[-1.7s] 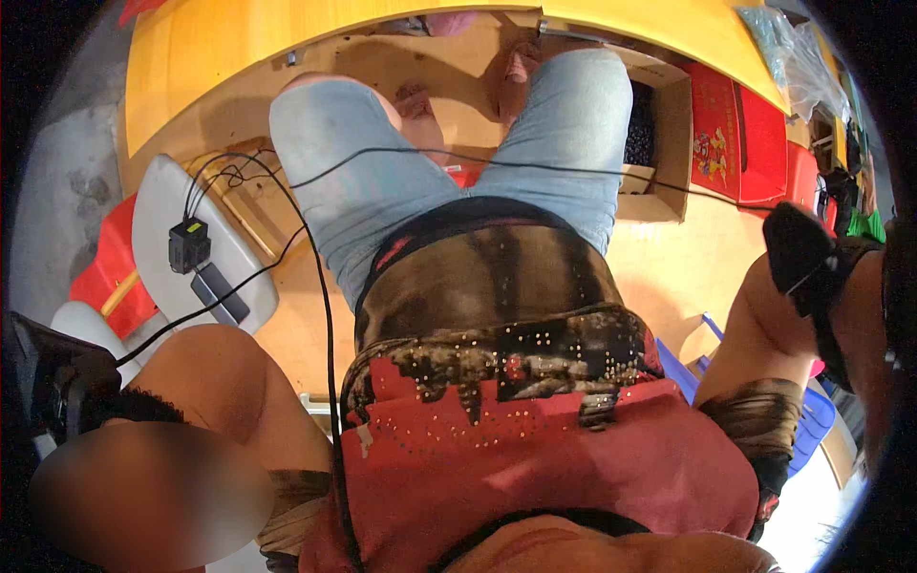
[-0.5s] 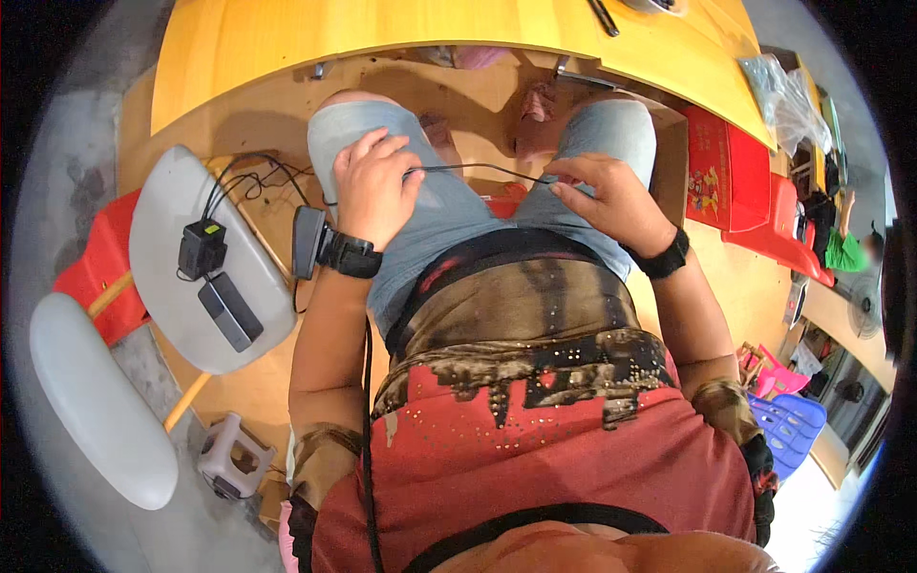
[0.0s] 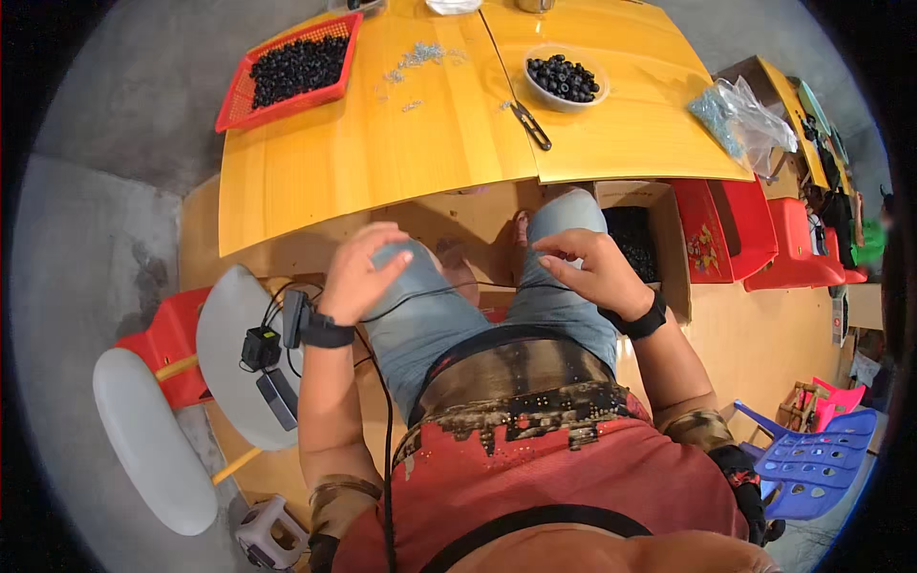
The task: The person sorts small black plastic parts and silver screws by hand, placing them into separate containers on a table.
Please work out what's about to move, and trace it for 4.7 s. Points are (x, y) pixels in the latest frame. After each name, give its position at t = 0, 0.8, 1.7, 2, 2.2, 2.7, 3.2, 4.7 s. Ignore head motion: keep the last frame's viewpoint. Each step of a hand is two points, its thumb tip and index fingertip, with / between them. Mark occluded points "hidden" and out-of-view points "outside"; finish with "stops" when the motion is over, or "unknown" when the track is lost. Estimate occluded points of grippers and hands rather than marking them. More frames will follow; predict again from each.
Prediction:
left hand: (409, 256)/(403, 236) (423, 127)/(418, 103) (414, 130)/(408, 113) (413, 132)/(407, 115) (414, 133)/(406, 114) (410, 134)/(404, 118) (403, 139)/(400, 125) (425, 125)/(414, 106)
right hand: (548, 264)/(543, 251) (484, 215)/(485, 210) (546, 146)/(550, 143) (555, 142)/(559, 136) (557, 142)/(565, 135) (589, 108)/(579, 115) (585, 108)/(580, 106) (470, 328)/(466, 323)

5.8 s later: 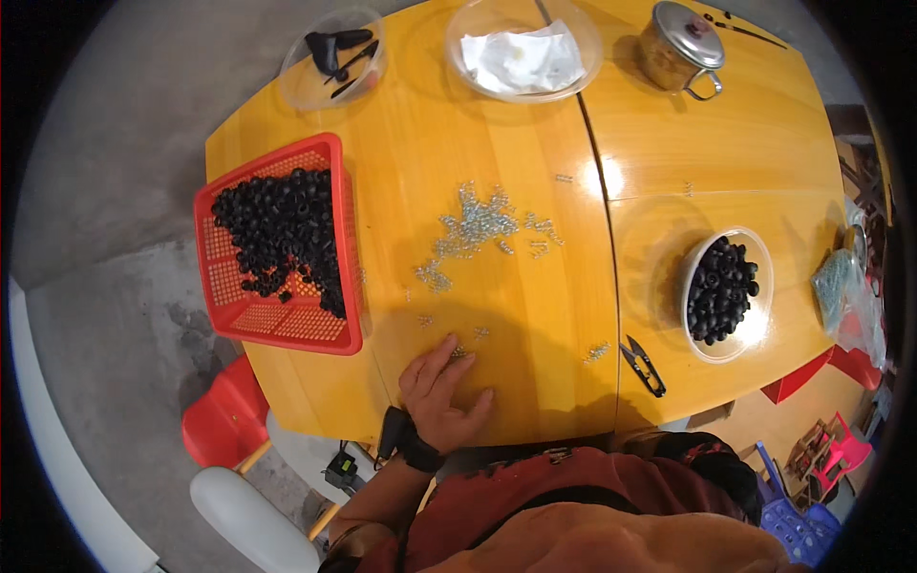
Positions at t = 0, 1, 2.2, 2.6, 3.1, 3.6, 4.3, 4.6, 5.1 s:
left hand: (483, 393)/(469, 359) (488, 348)/(471, 318) (467, 392)/(446, 360) (411, 409)/(399, 364) (460, 347)/(473, 315) (586, 491)/(588, 474) outside outside outside
right hand: (510, 323)/(505, 312) (538, 442)/(530, 429) (607, 405)/(614, 392) (685, 411)/(696, 385) (615, 448)/(603, 432) (587, 480)/(574, 457) (486, 542)/(452, 530) (483, 544)/(437, 529) (477, 533)/(443, 504)

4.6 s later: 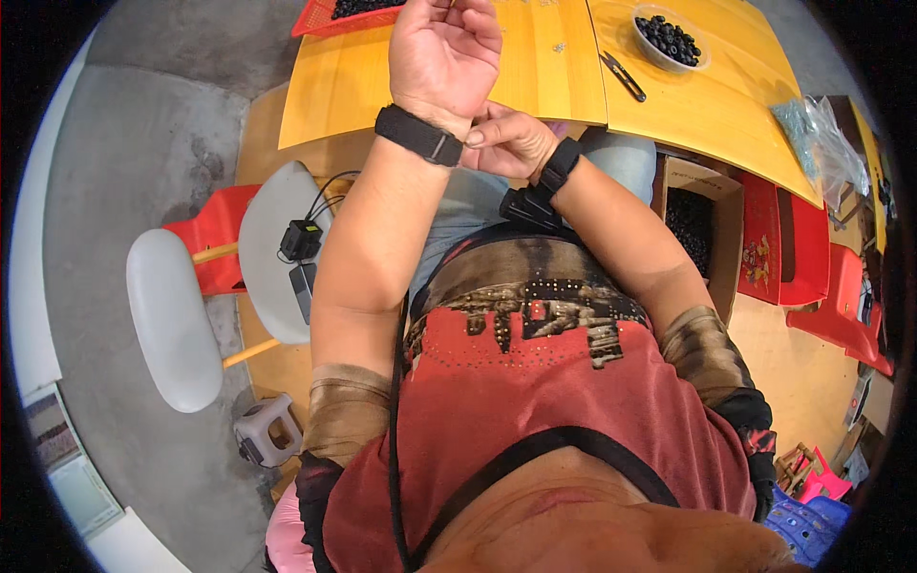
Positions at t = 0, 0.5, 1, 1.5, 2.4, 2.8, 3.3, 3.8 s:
left hand: outside outside outside outside (432, 4)/outside outside (501, 73)/(510, 75) (588, 145)/(600, 142)
right hand: (469, 137)/(424, 108) (468, 116)/(440, 93) (444, 90)/(408, 74) (409, 72)/(390, 81) (427, 75)/(423, 94) (425, 100)/(429, 110) (567, 12)/(545, 19) (595, 16)/(578, 17)

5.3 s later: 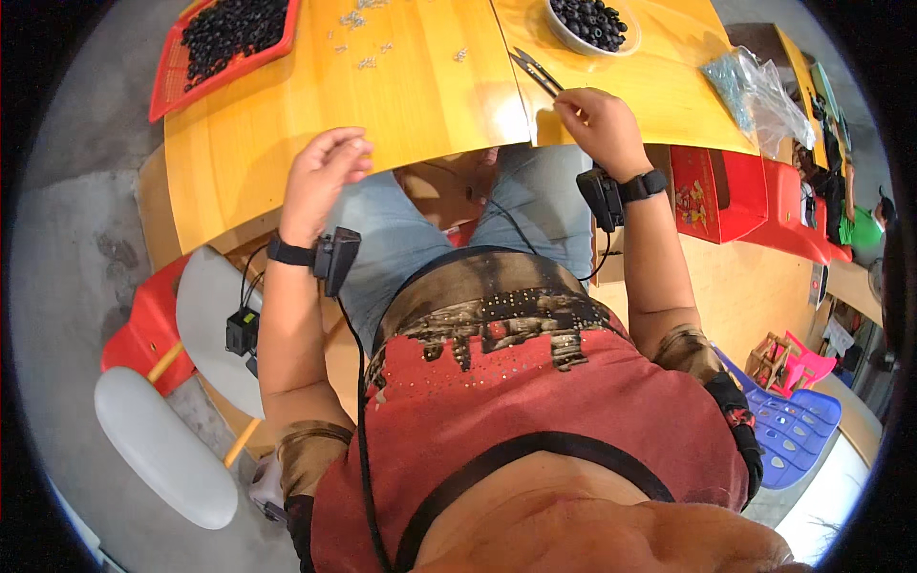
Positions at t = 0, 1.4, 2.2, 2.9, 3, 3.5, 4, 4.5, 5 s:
black thread snips: (540, 74) (568, 67) stops
red basket of black parts: (226, 46) (226, 46) (228, 42) (239, 72) (241, 81) (251, 87) stops
pile of small silver screws: (361, 7) outside (383, 56) stops
left hand: (361, 141)/(368, 134) (425, 12)/outside (273, 68)/(257, 51) (312, 122)/(300, 110) (316, 129)/(303, 117) (279, 52)/(275, 38) (273, 48)/(263, 40) (235, 50)/(236, 45) (289, 151)/(300, 129)
right hand: (557, 107)/(557, 99) (482, 101)/(474, 76) (465, 31)/(471, 3) (476, 79)/(479, 48) (490, 101)/(491, 77) (485, 121)/(485, 109) (545, 102)/(552, 94) (570, 119)/(575, 100) (543, 112)/(546, 109)

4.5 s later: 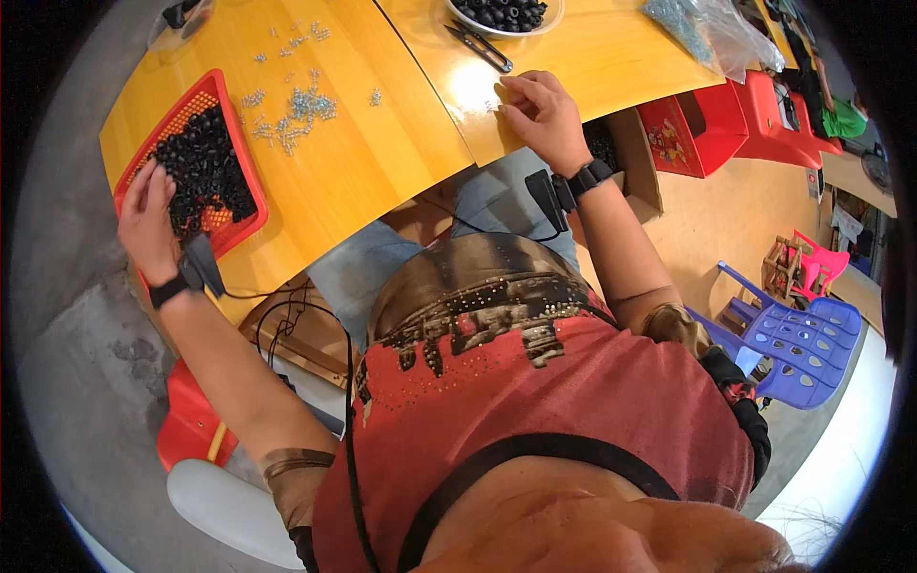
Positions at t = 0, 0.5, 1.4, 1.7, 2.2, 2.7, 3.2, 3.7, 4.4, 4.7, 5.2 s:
round black plastic part: hidden (258, 247) (375, 213) (384, 208) (387, 204) (392, 201) (391, 206) (390, 208) (395, 207) (398, 213) (382, 210)
small silver screw: hidden hidden (386, 214) (395, 205) (400, 198) (404, 195) (401, 207) (405, 199) (400, 208) (400, 214) (385, 210)
left hand: (157, 172)/(156, 163) (244, 257)/(245, 230) (360, 224)/(364, 197) (378, 225)/(375, 194) (389, 219)/(378, 192) (399, 215)/(382, 190) (384, 220)/(382, 189) (371, 215)/(379, 191) (384, 216)/(386, 192) (384, 221)/(389, 200) (365, 219)/(375, 196)
right hand: (505, 108)/(505, 84) (474, 110)/(477, 104) (395, 221)/(383, 210) (403, 210)/(398, 200) (413, 202)/(403, 192) (413, 199)/(404, 192) (413, 204)/(405, 199) (418, 200)/(408, 193) (413, 209)/(409, 198) (412, 219)/(408, 206) (409, 191)/(411, 182)

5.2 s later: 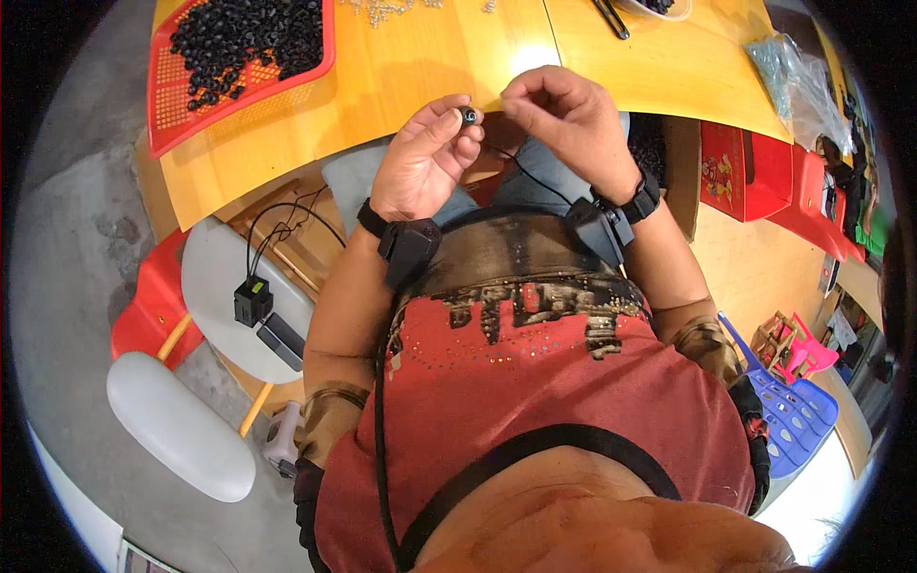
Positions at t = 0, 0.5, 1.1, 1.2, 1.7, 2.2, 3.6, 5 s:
round black plastic part: (467, 116) (408, 99) (419, 81) (412, 89) (379, 104) (373, 98) (462, 106) (463, 112)
small silver screw: (470, 117) (412, 99) (423, 81) (415, 87) (381, 102) (376, 97) (466, 106) hidden
small black plastic insert: hidden hidden hidden hidden hidden hidden (486, 101) (470, 112)
left hand: (446, 118)/(463, 100) (389, 103)/(404, 84) (402, 88)/(416, 65) (394, 95)/(407, 74) (360, 115)/(373, 90) (355, 111)/(368, 84) (444, 108)/(460, 88) (447, 114)/(459, 96)
right hand: (507, 106)/(511, 100) (503, 57)/(513, 50) (495, 29)/(507, 24) (367, 4)/outside outside outside (496, 109)/(488, 91) (507, 113)/(490, 99)

